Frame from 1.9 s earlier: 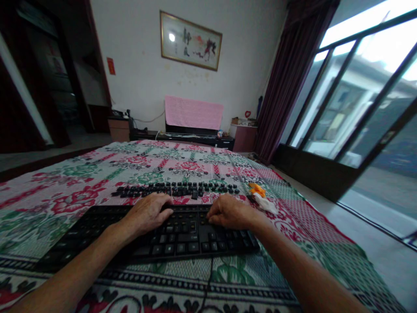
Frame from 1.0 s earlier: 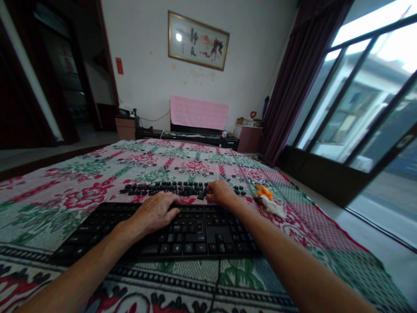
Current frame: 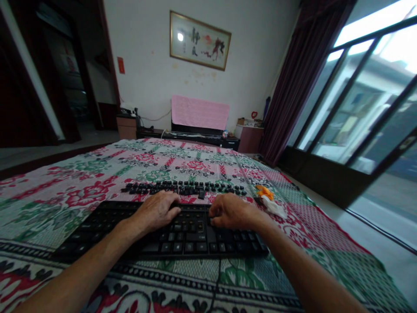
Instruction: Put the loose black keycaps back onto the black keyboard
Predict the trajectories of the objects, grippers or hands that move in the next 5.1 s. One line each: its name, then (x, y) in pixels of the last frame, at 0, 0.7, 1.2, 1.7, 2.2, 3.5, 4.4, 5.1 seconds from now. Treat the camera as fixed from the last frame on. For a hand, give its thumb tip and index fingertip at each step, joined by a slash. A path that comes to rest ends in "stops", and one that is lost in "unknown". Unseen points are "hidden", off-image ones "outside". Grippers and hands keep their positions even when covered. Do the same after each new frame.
black keycap: (201, 196) (201, 196) (201, 196) (202, 195) (206, 188) (202, 224) stops
right hand: (217, 221)/(214, 222) (215, 219)/(215, 223) (209, 195)/(206, 194) (203, 197)/(205, 194) (205, 191)/(205, 194) (209, 230)/(200, 220) (204, 234)/(205, 224) (205, 223)/(202, 224)

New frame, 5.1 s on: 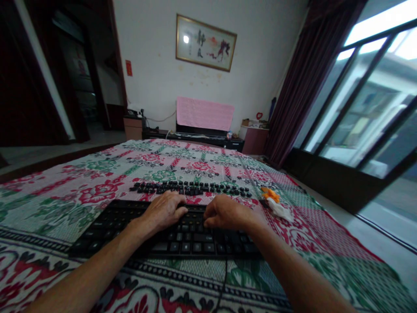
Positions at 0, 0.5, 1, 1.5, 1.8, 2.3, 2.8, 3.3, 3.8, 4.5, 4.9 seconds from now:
black keycap: hidden hidden (201, 191) (203, 192) (206, 200) (195, 220) (204, 204) (203, 207) (201, 205) (194, 208) (192, 209)
left hand: (188, 208)/(187, 206) (179, 196)/(181, 196) (145, 196)/(141, 197) (155, 198)/(154, 200) (162, 204)/(161, 207) (163, 204)/(161, 207) (163, 205)/(161, 206) (163, 204)/(161, 205) (177, 198)/(178, 198) (192, 208)/(190, 216) (189, 210)/(186, 218)
right hand: (211, 223)/(208, 224) (206, 192)/(202, 188) (204, 193)/(201, 192) (205, 195)/(203, 194) (210, 204)/(205, 204) (203, 223)/(197, 225) (209, 210)/(198, 206) (209, 212)/(200, 209) (208, 210)/(198, 206) (199, 212)/(192, 206) (199, 214)/(195, 212)

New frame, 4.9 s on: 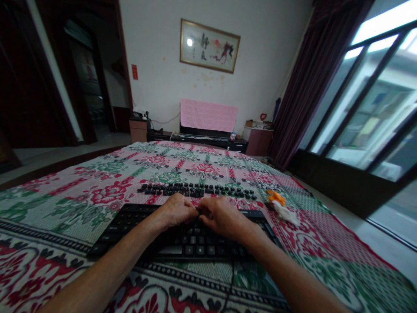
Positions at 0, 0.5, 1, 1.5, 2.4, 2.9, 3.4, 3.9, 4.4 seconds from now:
black keycap: (199, 211) (207, 210) (202, 212) (202, 213) (202, 207) (202, 209) (210, 213) (209, 222) (209, 223)
left hand: (196, 212)/(193, 220) (193, 207)/(190, 215) (199, 213)/(198, 219) (200, 211)/(199, 218) (201, 209)/(200, 215) (200, 210)/(200, 218) (189, 203)/(185, 212) (187, 208)/(186, 212) (187, 208)/(186, 213)
right hand: (205, 217)/(201, 214) (213, 214)/(208, 214) (211, 216)/(203, 214) (207, 218)/(203, 213) (206, 211)/(204, 206) (208, 213)/(204, 210) (216, 217)/(211, 216) (215, 226)/(209, 224) (215, 223)/(210, 225)

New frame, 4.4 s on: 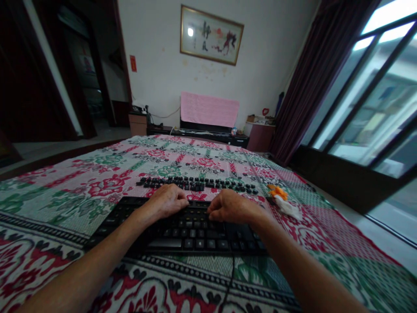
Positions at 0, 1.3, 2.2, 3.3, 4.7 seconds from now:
black keycap: hidden (202, 187) (204, 202) (203, 219) hidden
left hand: (187, 201)/(185, 206) (156, 191)/(151, 191) (156, 192)/(151, 193) (155, 192)/(151, 194) (139, 195)/(133, 198)
right hand: (215, 217)/(211, 219) (206, 190)/(202, 185) (208, 204)/(208, 207) (206, 220)/(208, 219) (222, 202)/(217, 205)

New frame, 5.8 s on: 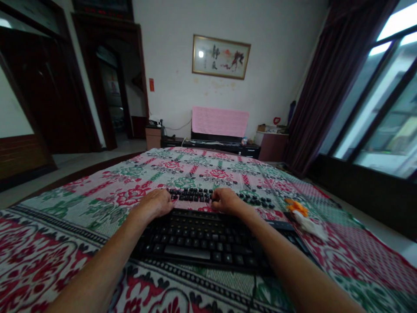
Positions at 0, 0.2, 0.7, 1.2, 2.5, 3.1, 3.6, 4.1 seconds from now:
black keycap: (213, 200) (218, 204) (221, 216) (222, 222) (220, 229) stops
left hand: (173, 204)/(169, 206) (173, 203)/(169, 205) (173, 203)/(168, 206) (173, 203)/(169, 207) (173, 203)/(169, 206) (204, 216)/(200, 219) (221, 227)/(213, 231) (224, 228)/(214, 230)
right hand: (216, 203)/(215, 202) (222, 207)/(218, 203) (228, 223)/(220, 219) (231, 227)/(219, 221) (227, 234)/(217, 229) (227, 236)/(219, 228) (229, 233)/(220, 230) (226, 231)/(219, 232)

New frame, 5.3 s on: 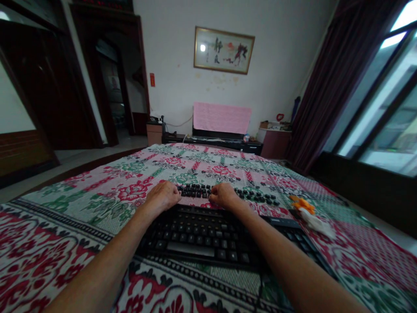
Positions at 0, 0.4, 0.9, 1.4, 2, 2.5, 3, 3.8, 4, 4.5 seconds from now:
black keycap: (210, 196) (213, 194) (218, 222) (218, 223) (217, 228) (217, 227) hidden hidden hidden hidden
black keycap: hidden hidden hidden hidden hidden hidden (204, 195) (208, 196) (211, 218) (210, 222)
left hand: (181, 195)/(178, 200) (181, 199)/(178, 202) (182, 201)/(178, 204) (181, 201)/(177, 203) (182, 202)/(178, 203) (179, 199)/(175, 202) (170, 197)/(164, 199) stops
right hand: (211, 197)/(212, 197) (214, 197)/(216, 199) (223, 226)/(224, 228) (223, 228)/(225, 230) (220, 226)/(218, 221) (223, 224)/(224, 228) (207, 197)/(204, 193) (210, 200)/(211, 202) (216, 222)/(214, 220) (215, 225)/(212, 224)

